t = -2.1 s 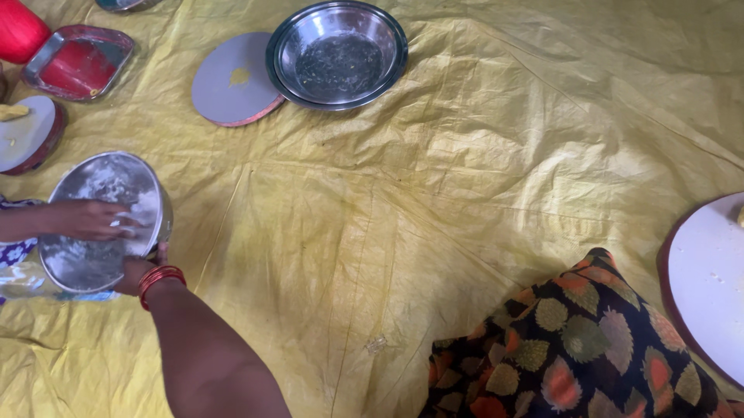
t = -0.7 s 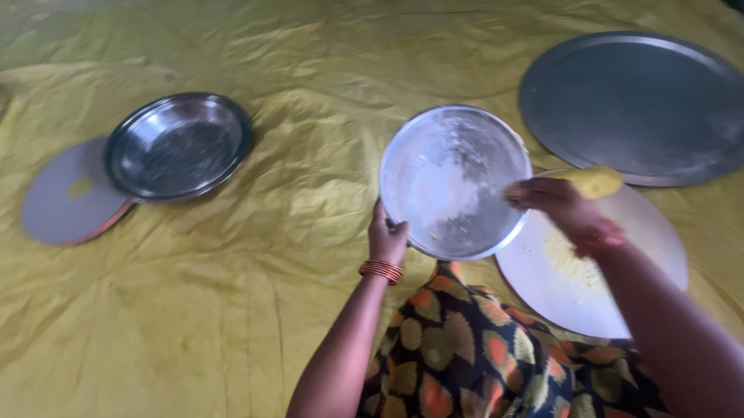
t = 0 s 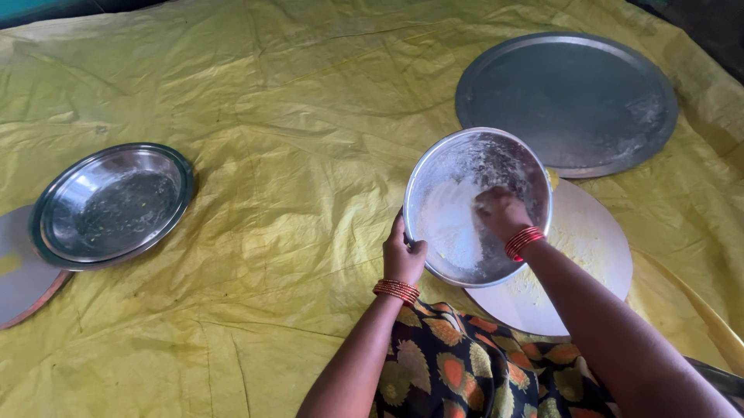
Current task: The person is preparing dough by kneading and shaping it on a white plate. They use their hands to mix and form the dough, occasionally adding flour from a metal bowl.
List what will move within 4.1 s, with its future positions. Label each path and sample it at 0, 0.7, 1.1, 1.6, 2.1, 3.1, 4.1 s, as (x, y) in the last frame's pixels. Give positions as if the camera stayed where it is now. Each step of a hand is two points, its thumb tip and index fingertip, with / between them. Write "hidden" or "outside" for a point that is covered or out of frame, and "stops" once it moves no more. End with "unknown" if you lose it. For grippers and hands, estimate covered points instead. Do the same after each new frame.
steel bowl of flour: (478, 207) (463, 203) (427, 204) (380, 214) (395, 204) stops
left hand: (420, 241)/(405, 207) (416, 238)/(398, 208) (393, 241)/(371, 221) (354, 247)/(313, 246) (546, 200)/(525, 178) (564, 229)/(545, 213) (532, 230)/(517, 217)
right hand: (474, 218)/(475, 210) (468, 205)/(462, 206) (519, 188)/(512, 180) (584, 222)/(577, 214) (603, 222)/(591, 221) (564, 238)/(561, 239) (556, 247)/(531, 247)

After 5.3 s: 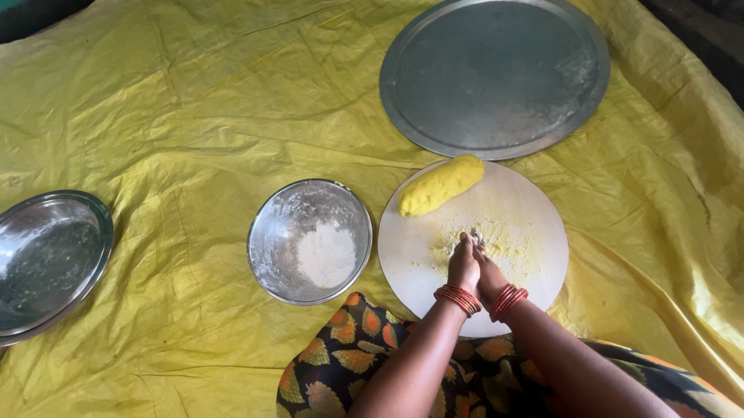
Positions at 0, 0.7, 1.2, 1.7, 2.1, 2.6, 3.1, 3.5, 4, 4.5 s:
left hand: (462, 236)/(481, 244) (429, 230)/(453, 225) (480, 246)/(462, 238) (454, 239)/(468, 250) (453, 238)/(467, 237) (518, 270)/(519, 264) (455, 224)/(468, 231) (503, 264)/(502, 246) (454, 244)/(482, 253) (476, 244)/(480, 249)
right hand: (474, 250)/(461, 253) (457, 267)/(451, 263) (505, 239)/(467, 246) (472, 266)/(464, 267) (493, 243)/(459, 248) (541, 225)/(491, 225) (513, 236)/(459, 235) (536, 228)/(489, 212) (514, 233)/(472, 224) (506, 238)/(476, 224)

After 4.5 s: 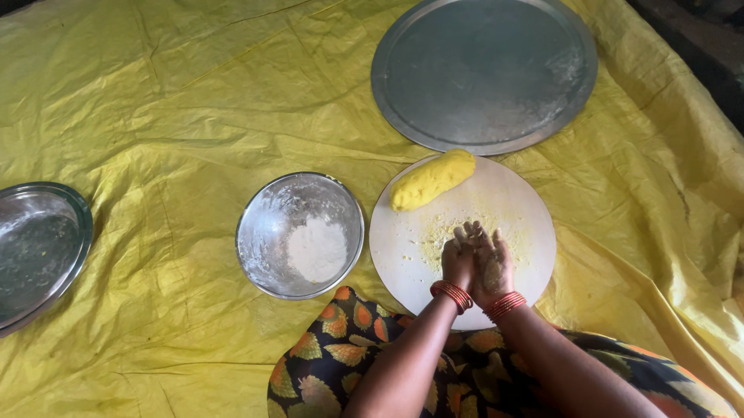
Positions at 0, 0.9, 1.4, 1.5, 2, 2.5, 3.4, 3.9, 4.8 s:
left hand: (468, 241)/(472, 245) (464, 245)/(467, 238) (438, 238)/(445, 252) (433, 237)/(444, 252) (445, 235)/(453, 226) (430, 233)/(444, 238) (440, 231)/(458, 245) (450, 235)/(454, 235) (455, 230)/(448, 222)
right hand: (500, 234)/(470, 221) (492, 237)/(462, 229) (460, 249)/(457, 230) (454, 256)/(451, 233) (484, 238)/(472, 223) (488, 236)/(471, 227) (497, 227)/(475, 210) (497, 229)/(482, 212) (490, 230)/(470, 216)

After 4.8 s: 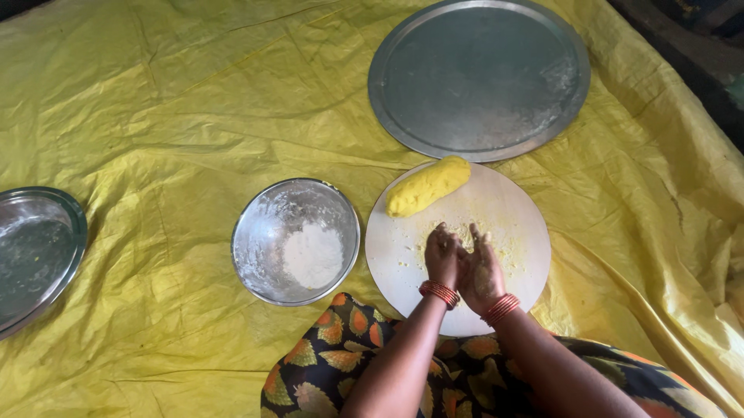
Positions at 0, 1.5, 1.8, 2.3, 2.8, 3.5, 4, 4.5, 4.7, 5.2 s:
left hand: (453, 233)/(447, 226) (450, 241)/(464, 242) (462, 240)/(470, 231) (437, 235)/(457, 239) (471, 254)/(473, 246) (476, 240)/(461, 227) (494, 263)/(481, 235) (438, 235)/(456, 247) (427, 237)/(452, 237) (478, 252)/(472, 244)
right hand: (488, 234)/(468, 220) (464, 258)/(456, 257) (455, 249)/(457, 227) (448, 254)/(448, 234) (472, 245)/(467, 231) (479, 226)/(462, 209) (503, 221)/(465, 214) (460, 258)/(451, 255) (457, 251)/(456, 244) (474, 226)/(465, 219)

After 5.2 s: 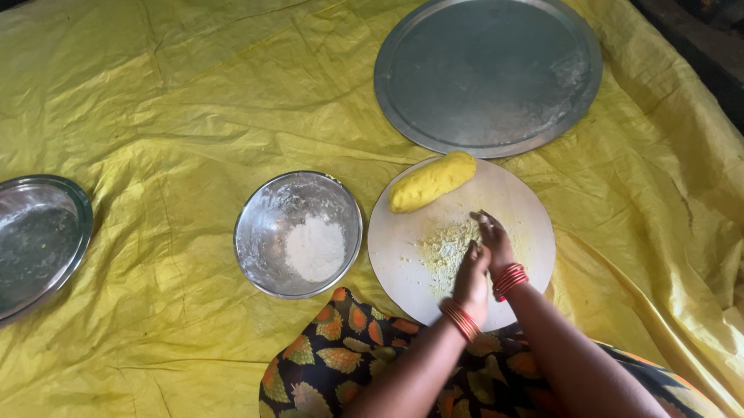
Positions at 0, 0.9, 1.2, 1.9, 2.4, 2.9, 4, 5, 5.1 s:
left hand: (485, 248)/(479, 239) (447, 234)/(461, 240) (424, 227)/(425, 223) (487, 246)/(499, 248) (543, 287)/(526, 253) (527, 268)/(505, 236) (505, 243)/(469, 212) (505, 245)/(500, 215) (488, 237)/(482, 211)
right hand: (481, 221)/(472, 214) (471, 256)/(464, 254) (452, 272)/(447, 264) (504, 220)/(483, 209) (542, 211)/(497, 198) (511, 220)/(486, 212) (532, 218)/(486, 199) (503, 228)/(475, 217) (488, 237)/(465, 226)

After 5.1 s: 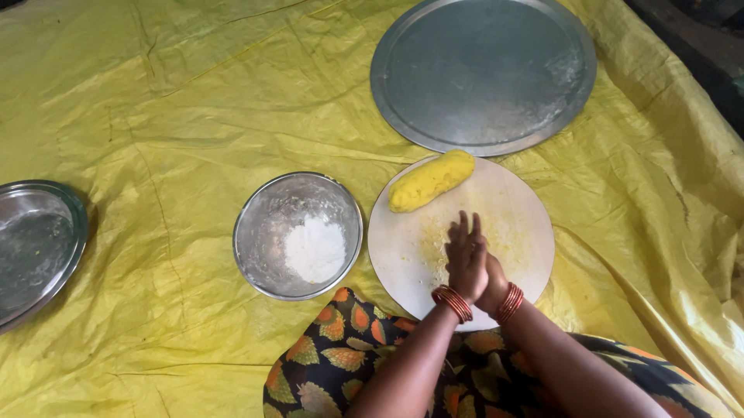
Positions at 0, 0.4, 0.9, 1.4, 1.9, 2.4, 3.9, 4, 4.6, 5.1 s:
left hand: (482, 238)/(475, 212) (444, 223)/(423, 211) (471, 239)/(420, 203) (479, 247)/(445, 206) (456, 243)/(457, 233) (459, 243)/(463, 232) (460, 246)/(464, 236) (458, 244)/(462, 233) (459, 239)/(462, 237) (491, 254)/(486, 234)
right hand: (482, 238)/(459, 228) (474, 235)/(438, 230) (485, 225)/(463, 231) (484, 233)/(474, 236) (492, 222)/(486, 230) (477, 238)/(489, 235) (480, 242)/(469, 236) (481, 245)/(468, 231) (491, 227)/(495, 237) (510, 219)/(482, 214)

